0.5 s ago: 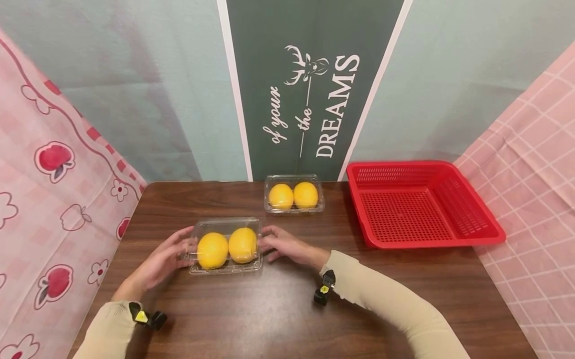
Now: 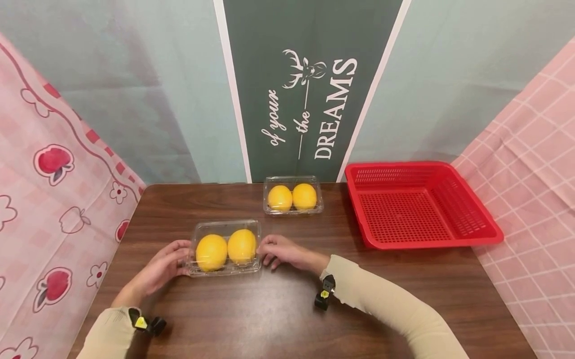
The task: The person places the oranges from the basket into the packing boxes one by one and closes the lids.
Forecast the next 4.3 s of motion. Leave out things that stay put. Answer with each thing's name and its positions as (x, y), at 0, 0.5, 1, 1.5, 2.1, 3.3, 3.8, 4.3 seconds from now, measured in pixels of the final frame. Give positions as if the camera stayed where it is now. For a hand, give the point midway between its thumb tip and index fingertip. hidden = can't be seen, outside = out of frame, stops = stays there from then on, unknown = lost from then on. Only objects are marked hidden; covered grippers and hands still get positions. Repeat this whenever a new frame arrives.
left hand: (192, 250) (193, 258) (193, 265) (191, 269) stops
right hand: (261, 256) (261, 263) (262, 268) (264, 271) (262, 276) stops

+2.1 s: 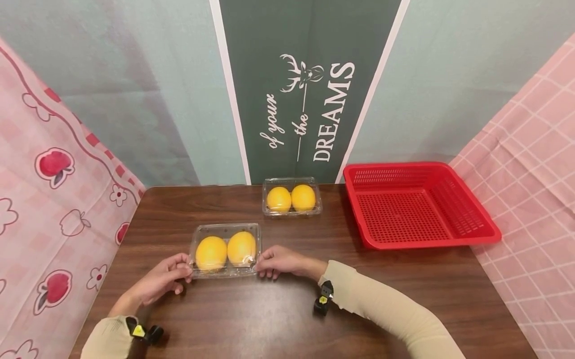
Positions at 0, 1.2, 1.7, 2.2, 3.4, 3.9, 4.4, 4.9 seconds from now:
left hand: (193, 272) (193, 274) (193, 274) (194, 274) (194, 273) (195, 261) (194, 250) (197, 252)
right hand: (261, 277) (262, 277) (263, 277) (262, 277) (262, 276) (260, 265) (262, 247) (264, 245)

